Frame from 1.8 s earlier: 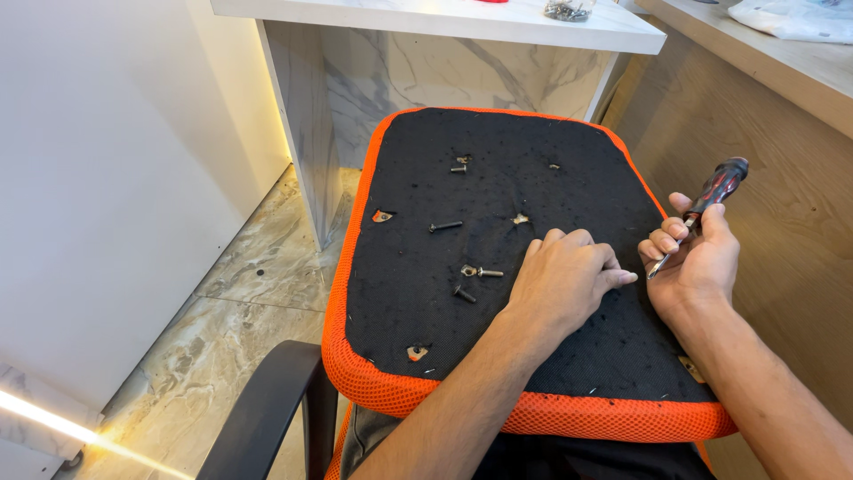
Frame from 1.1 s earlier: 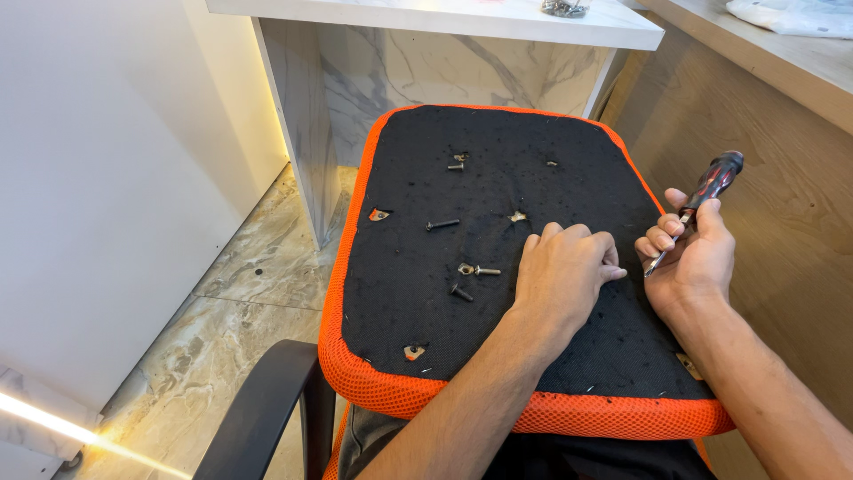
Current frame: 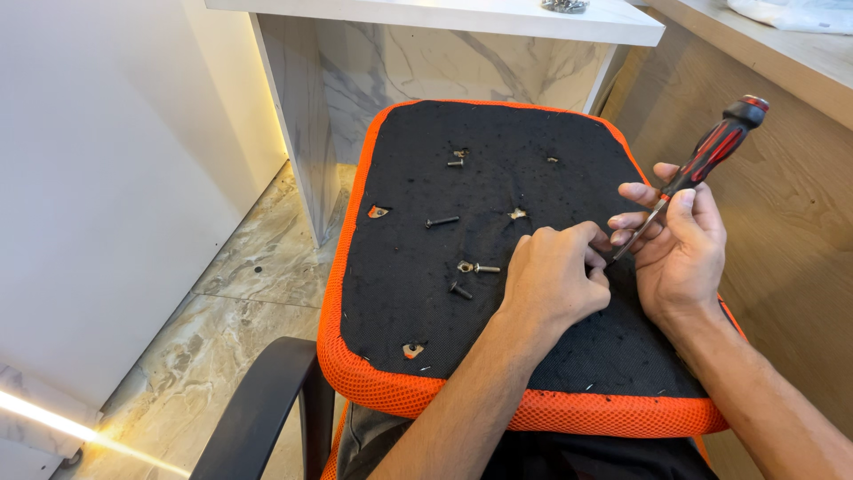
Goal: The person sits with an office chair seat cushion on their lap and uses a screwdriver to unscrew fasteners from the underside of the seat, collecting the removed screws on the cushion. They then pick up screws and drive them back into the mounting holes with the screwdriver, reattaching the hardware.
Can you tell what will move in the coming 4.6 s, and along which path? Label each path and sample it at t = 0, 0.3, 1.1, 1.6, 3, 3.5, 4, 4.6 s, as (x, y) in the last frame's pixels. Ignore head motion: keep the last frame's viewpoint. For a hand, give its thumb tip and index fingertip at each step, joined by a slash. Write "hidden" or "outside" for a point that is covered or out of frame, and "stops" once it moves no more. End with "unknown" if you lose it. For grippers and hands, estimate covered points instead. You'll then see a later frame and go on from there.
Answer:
red and black screwdriver: (677, 184) (668, 185) (657, 185) (663, 186) (684, 190) (688, 188) (678, 186) (667, 187)
black screw: (600, 248) (600, 249) (611, 265) hidden (604, 271) stops
left hand: (590, 274)/(606, 251) (593, 271)/(600, 254) (614, 275)/(603, 255) (606, 271)/(604, 233) (606, 326)/(591, 278) (610, 329)/(591, 277) (612, 331)/(590, 276) (614, 329)/(588, 270)
right hand: (688, 188)/(665, 171) (679, 191)/(654, 174) (683, 185)/(636, 167) (695, 180)/(635, 168) (703, 176)/(654, 170) (687, 181)/(655, 186) (707, 176)/(644, 167) (709, 179)/(640, 171)

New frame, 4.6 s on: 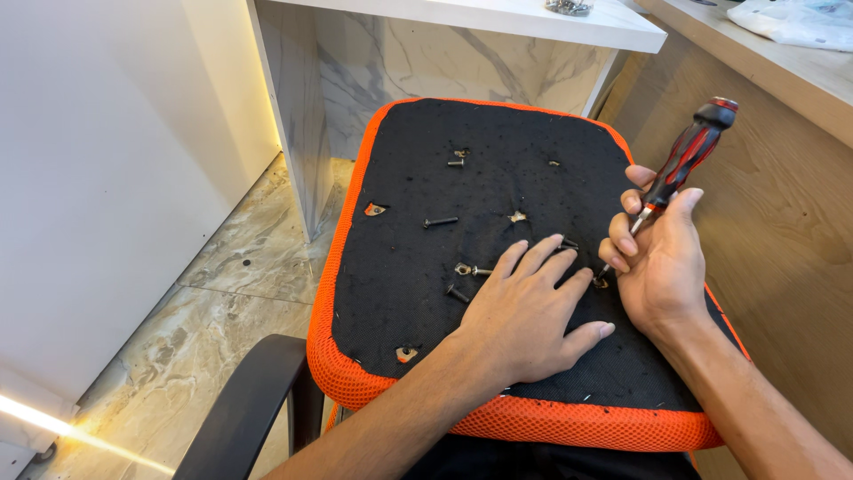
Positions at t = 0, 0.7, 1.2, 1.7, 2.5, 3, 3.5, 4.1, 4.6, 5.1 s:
red and black screwdriver: (661, 193) (668, 189) (665, 174) (673, 174) (691, 200) (693, 189) (687, 193) (680, 191) (673, 187) (635, 179)
left hand: (605, 333)/(581, 274) (584, 314)/(552, 239) (587, 299)/(565, 247) (584, 294)/(560, 252) (578, 314)/(562, 263) (576, 312)/(560, 264) (568, 305)/(585, 274) stops
right hand: (702, 186)/(634, 177) (663, 183)/(649, 182) (686, 164)/(653, 153) (677, 162)/(667, 151) (716, 191)/(696, 172) (695, 189)/(689, 164) (697, 188)/(690, 165) (680, 189)/(681, 162) (692, 185)/(665, 153) (672, 168)/(616, 147)

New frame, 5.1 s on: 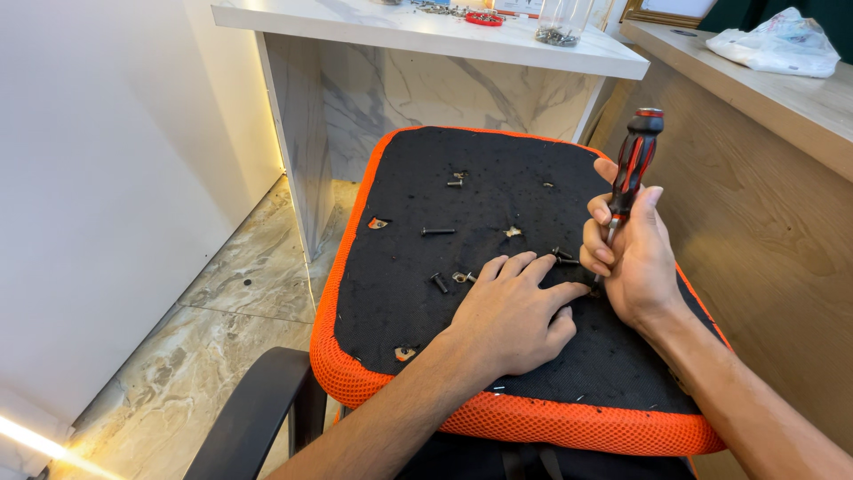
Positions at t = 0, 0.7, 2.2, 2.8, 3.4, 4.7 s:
red and black screwdriver: (622, 200) (645, 203) (641, 206) (652, 209) (610, 201) (642, 204)
left hand: (566, 316)/(580, 287) (565, 318)/(579, 289) (565, 320)/(577, 291) (564, 319)/(576, 292) (564, 319)/(574, 290) (567, 314)/(558, 250)
right hand: (656, 190)/(603, 171) (635, 193)/(618, 201) (690, 194)/(627, 178) (689, 187)/(645, 183) (612, 186)/(599, 185) (683, 187)/(623, 174)

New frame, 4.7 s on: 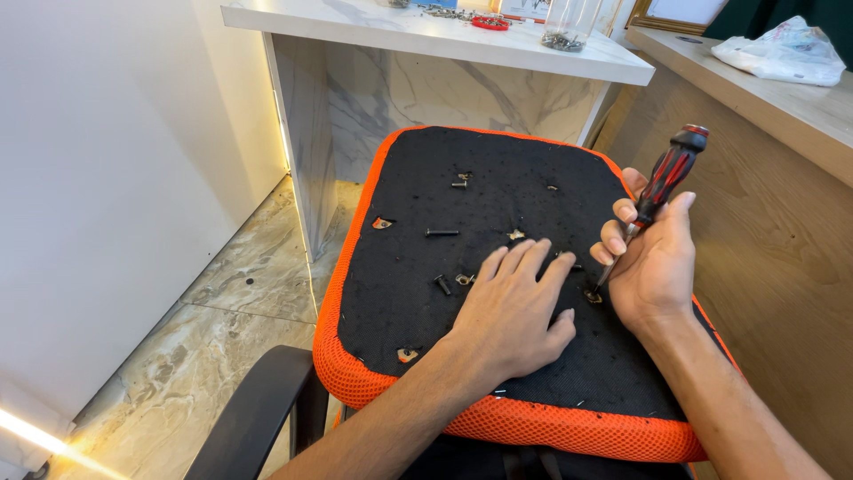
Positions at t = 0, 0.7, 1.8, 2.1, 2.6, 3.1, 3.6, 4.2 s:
left hand: (571, 317)/(563, 253) (566, 310)/(539, 262) stops
right hand: (689, 192)/(629, 178) (655, 189)/(636, 194) (691, 188)/(627, 180) (656, 191)/(637, 190) (670, 183)/(637, 189) (697, 186)/(628, 174) (678, 186)/(629, 185) (661, 187)/(640, 193)

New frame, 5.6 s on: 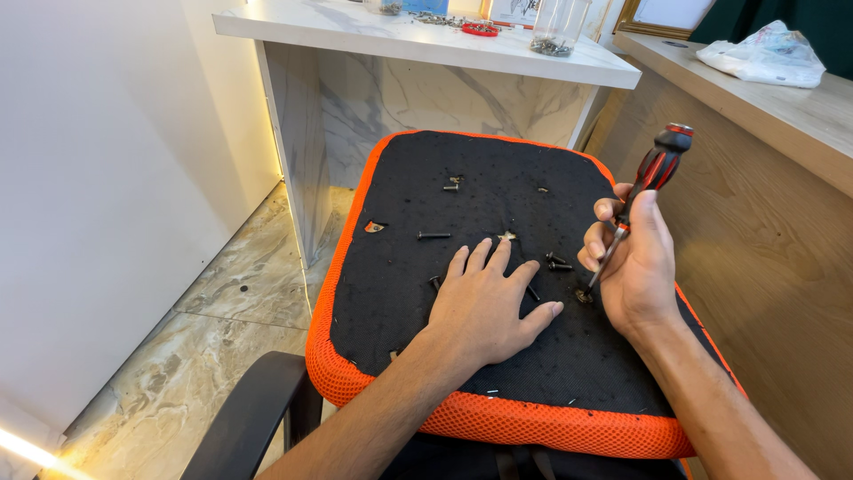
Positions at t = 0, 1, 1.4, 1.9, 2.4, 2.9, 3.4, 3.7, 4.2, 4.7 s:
right hand: (657, 193)/(620, 193) (658, 195)/(619, 187) (671, 195)/(621, 186) (668, 193)/(618, 189) (652, 194)/(616, 186) (654, 194)/(607, 187) (631, 196)/(615, 192) (659, 195)/(609, 188) stops

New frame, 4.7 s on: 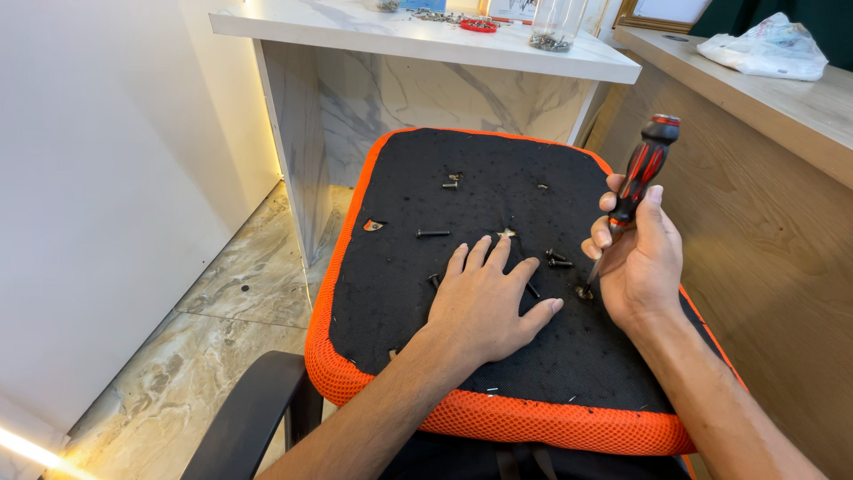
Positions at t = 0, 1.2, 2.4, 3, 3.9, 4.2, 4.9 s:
right hand: (663, 185)/(613, 181) (646, 187)/(606, 190) (667, 190)/(613, 184) (632, 190)/(603, 193) (670, 186)/(606, 191) (651, 191)/(610, 187) (646, 187)/(604, 180)

